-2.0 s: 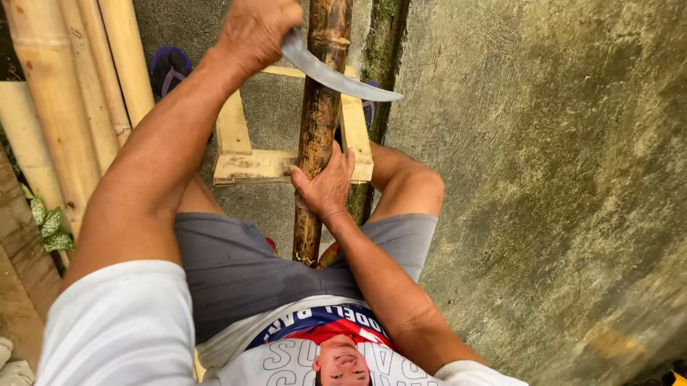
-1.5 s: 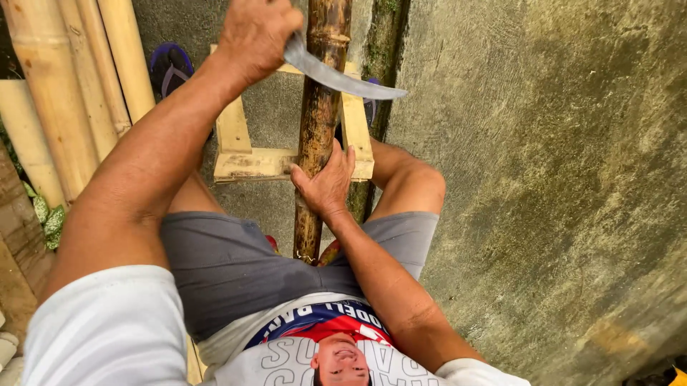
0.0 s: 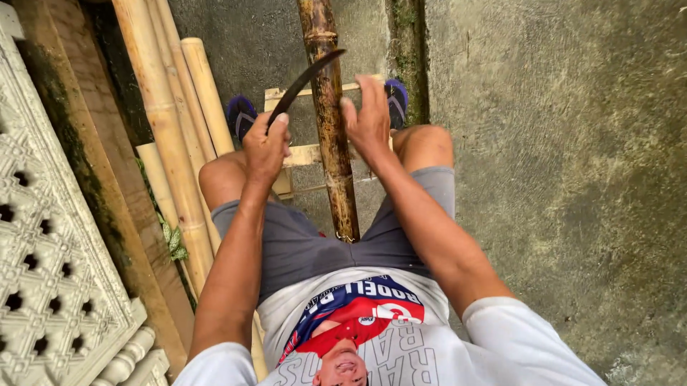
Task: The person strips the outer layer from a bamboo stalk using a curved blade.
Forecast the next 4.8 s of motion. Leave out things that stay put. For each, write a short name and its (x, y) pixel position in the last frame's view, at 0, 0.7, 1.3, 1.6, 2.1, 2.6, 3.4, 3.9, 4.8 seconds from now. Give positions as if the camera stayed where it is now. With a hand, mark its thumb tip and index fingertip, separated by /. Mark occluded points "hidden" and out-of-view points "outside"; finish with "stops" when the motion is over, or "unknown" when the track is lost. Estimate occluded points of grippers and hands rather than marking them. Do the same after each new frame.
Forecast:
curved metal blade: (301, 81) (301, 25) (302, 9) (304, 12) (302, 11) (302, 23) (298, 2) (301, 15) (307, 22)
left hand: (282, 117)/(286, 119) (276, 48)/(274, 58) (278, 35)/(274, 43) (278, 36)/(276, 43) (277, 32)/(274, 35) (282, 43)/(280, 47) (274, 31)/(274, 36) (275, 30)/(269, 32) (285, 35)/(279, 39)
right hand: (346, 103)/(357, 79) (346, 11)/(348, 10) (349, 8)/(349, 11) (346, 1)/(348, 5) (348, 0)/(353, 9) (347, 8)/(353, 24) outside/(354, 2) (347, 1)/(351, 7) (351, 1)/(351, 4)

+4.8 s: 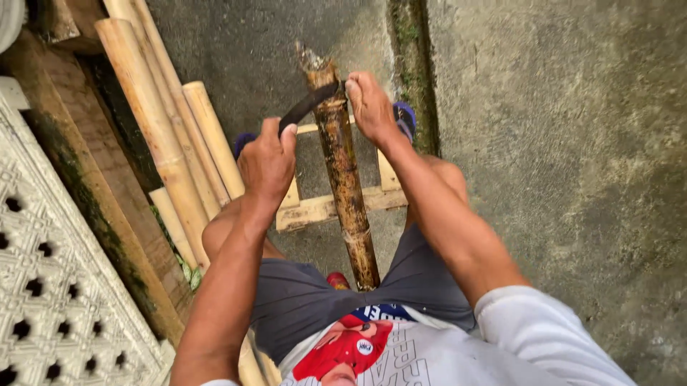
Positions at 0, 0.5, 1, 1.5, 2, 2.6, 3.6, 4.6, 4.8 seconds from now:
curved metal blade: (309, 102) (310, 74) (311, 106) (307, 86) (306, 78) (305, 77) (305, 84) stops
left hand: (289, 124)/(283, 125) (285, 102)/(278, 104) (286, 118)/(277, 113) (282, 115)/(275, 110) (281, 96)/(275, 101) (275, 105)/(270, 99) (278, 99)/(277, 95) (285, 102)/(287, 103) (287, 102)/(288, 100)
right hand: (350, 74)/(350, 74) (355, 64)/(356, 70) (356, 81)/(361, 82) (356, 86)/(363, 91) (350, 60)/(353, 69) (354, 74)/(357, 73) (351, 66)/(355, 70) (342, 70)/(354, 77) (339, 58)/(351, 67)

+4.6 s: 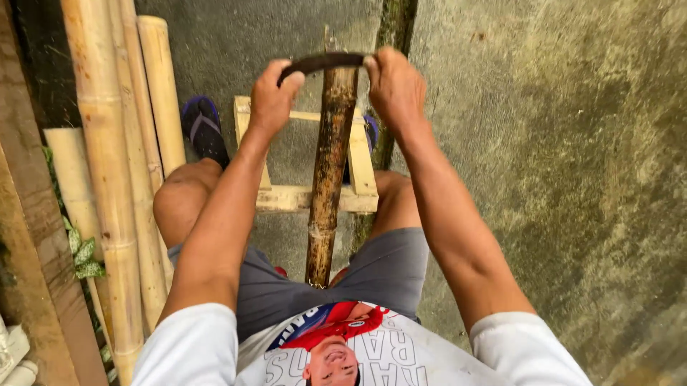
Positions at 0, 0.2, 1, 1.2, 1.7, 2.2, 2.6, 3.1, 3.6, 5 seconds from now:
curved metal blade: (323, 61) (324, 66) (322, 57) (324, 69) (326, 71) (331, 59) (332, 71) (337, 82) (341, 85) (342, 69)
left hand: (299, 79)/(298, 79) (301, 79)/(301, 77) (303, 80)/(304, 79) (302, 86)/(303, 85) (302, 80)/(299, 75) (301, 74)/(298, 71) (302, 86)/(297, 81) (309, 90)/(303, 87) (315, 80)/(313, 83) (308, 52)/(311, 61)
right hand: (370, 67)/(376, 77) (370, 55)/(377, 68) (367, 52)/(376, 66) (368, 65)/(375, 78) (373, 59)/(382, 66) (377, 72)/(383, 82) (380, 81)/(382, 88) (376, 90)/(377, 94) (390, 69)/(388, 70) (407, 37)/(401, 21)

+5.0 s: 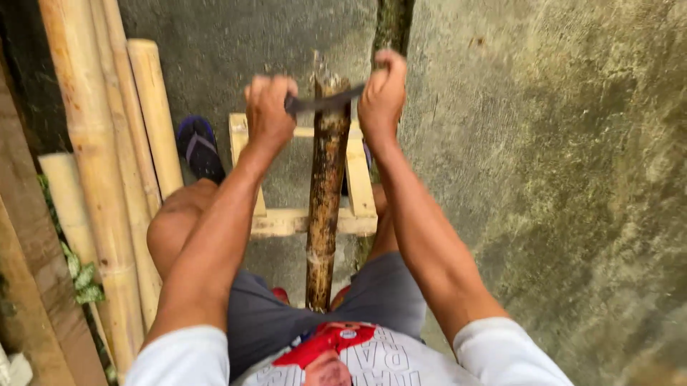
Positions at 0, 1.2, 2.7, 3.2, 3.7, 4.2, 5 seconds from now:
curved metal blade: (325, 103) (321, 97) (327, 97) (297, 64) (333, 95) (341, 77) (339, 84)
dark mottled bamboo stalk: (325, 189) (325, 189) (325, 189) (321, 173) stops
left hand: (292, 88)/(295, 96) (289, 112)/(284, 110) (296, 107)/(290, 112) (283, 90)/(281, 93) (291, 104)/(289, 106) (297, 90)/(295, 94) (299, 93)/(297, 95)
right hand: (387, 71)/(381, 54) (368, 92)/(368, 104) (369, 101)/(368, 109) (299, 188)/(337, 172) (304, 191)/(332, 176) stops

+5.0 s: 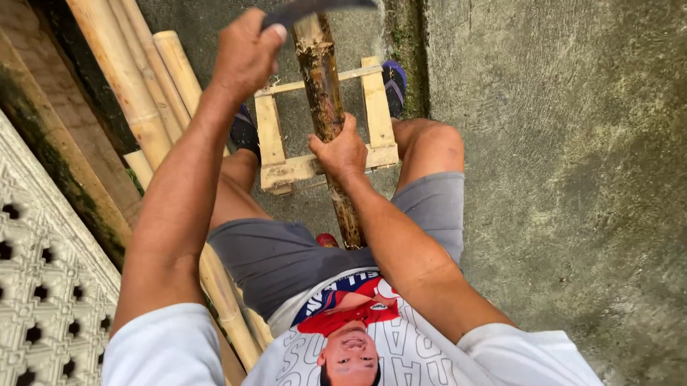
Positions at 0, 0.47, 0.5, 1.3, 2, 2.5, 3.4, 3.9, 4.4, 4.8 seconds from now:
curved metal blade: (313, 5) (321, 26) (334, 65) (326, 36) (324, 26) (339, 49) (323, 29) (291, 45) (293, 43) (284, 53)
dark mottled bamboo stalk: (328, 118) (329, 119) (327, 119) (333, 127) (335, 127) (333, 121) (335, 127) stops
left hand: (272, 27)/(273, 31) (288, 45)/(281, 53) (293, 55)/(286, 62) (290, 61)/(289, 66) (285, 45)/(289, 40) (302, 69)/(296, 74) (291, 55)/(296, 65) (293, 58)/(298, 72) (286, 60)/(295, 61) (295, 62)/(300, 64)

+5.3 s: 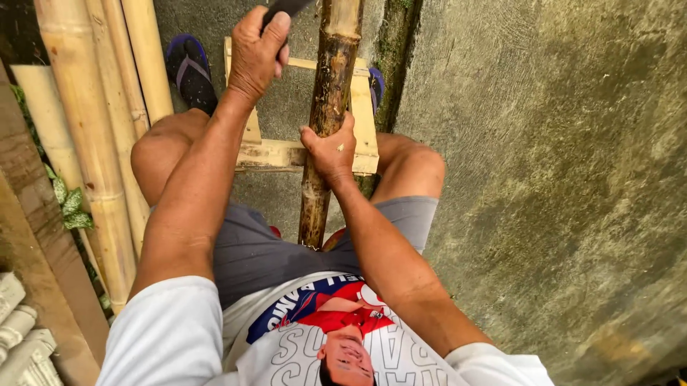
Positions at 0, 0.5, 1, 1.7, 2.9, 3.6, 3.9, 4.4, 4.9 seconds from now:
curved metal blade: (290, 5) (322, 8) (353, 10) (356, 53) outside (331, 3) (327, 14) (318, 16) (315, 8)
left hand: (285, 18)/(288, 32) (301, 15)/(299, 31) (308, 28)/(304, 39) (317, 49)/(309, 57) (300, 23)/(295, 31) (301, 16)/(287, 27) (296, 25)/(285, 38) (288, 28)/(282, 40) (289, 32)/(288, 42)
right hand: (305, 127)/(339, 111) (304, 126)/(348, 108) (301, 124)/(349, 106) (303, 124)/(340, 104) (419, 65)/(414, 70) (371, 7)/(367, 6) (366, 21)/(367, 15) (367, 13)/(370, 21) (362, 3)/(370, 12)

